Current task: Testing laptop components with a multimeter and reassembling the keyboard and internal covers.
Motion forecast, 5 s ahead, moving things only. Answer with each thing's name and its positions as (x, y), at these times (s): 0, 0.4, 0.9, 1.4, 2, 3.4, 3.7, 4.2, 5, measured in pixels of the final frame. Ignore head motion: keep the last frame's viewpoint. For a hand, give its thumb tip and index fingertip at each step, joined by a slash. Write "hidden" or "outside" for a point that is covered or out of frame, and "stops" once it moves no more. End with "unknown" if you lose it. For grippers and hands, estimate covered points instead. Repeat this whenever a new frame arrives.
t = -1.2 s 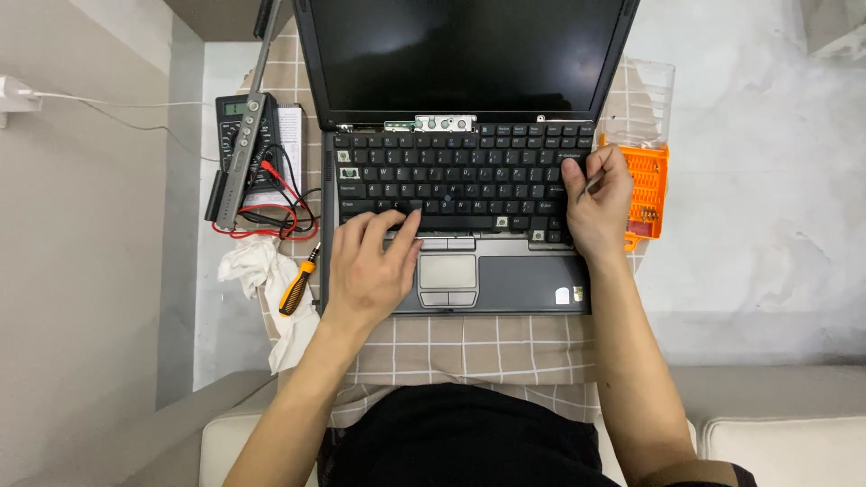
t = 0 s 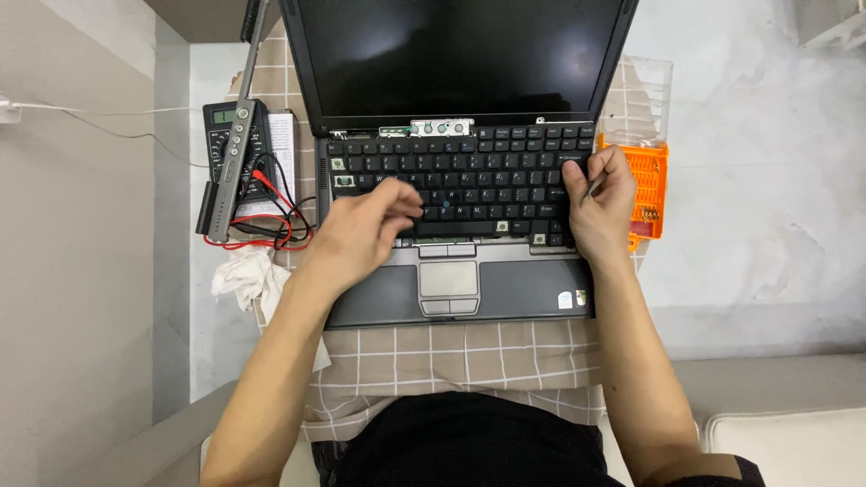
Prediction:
black laptop keyboard: (457, 184) (460, 184) (462, 185) (463, 184) (464, 183) (456, 202) (453, 198) (449, 206) (460, 196)
thin metal tweezers: (593, 187) (596, 185) (593, 187) (585, 183) (588, 183) (430, 211) (441, 199) hidden hidden
left hand: (407, 221)/(420, 204) (411, 206)/(419, 205) (436, 265)/(421, 238) (424, 251)/(415, 237) (415, 230)/(415, 219) (405, 240)/(411, 225) (404, 237)/(408, 227) (386, 242)/(394, 225) (408, 247)/(376, 203)
right hand: (574, 157)/(595, 177) (573, 157)/(596, 178) (572, 157)/(593, 176) (572, 159)/(587, 175) (570, 158)/(590, 172) (422, 184)/(428, 219) (411, 187)/(441, 211) (475, 164)/(458, 177) (557, 201)/(588, 190)

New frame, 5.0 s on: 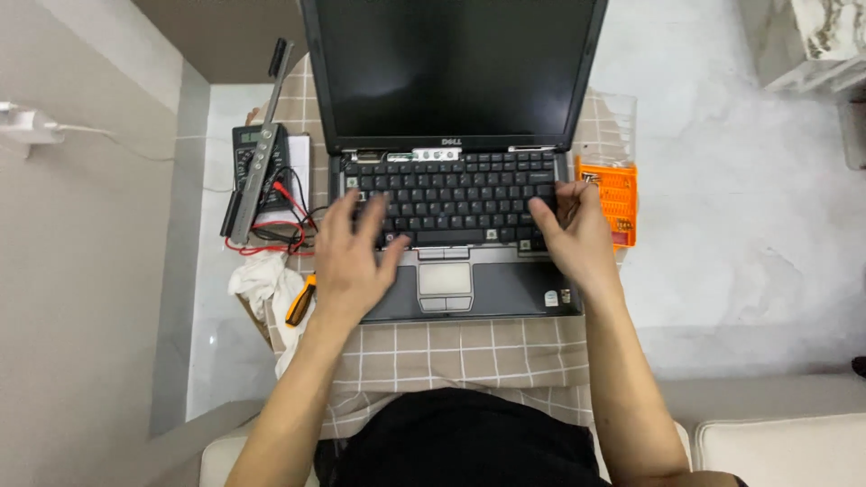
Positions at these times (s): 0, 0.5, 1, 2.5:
thin metal tweezers: hidden (589, 172) (588, 175) (621, 129)
left hand: (407, 240)/(380, 202) (369, 206)/(320, 173) (415, 226)/(329, 159) (399, 198)/(351, 151)
right hand: (535, 203)/(561, 194) (570, 157)/(582, 164) (563, 161)/(577, 165) (599, 113)/(614, 102)

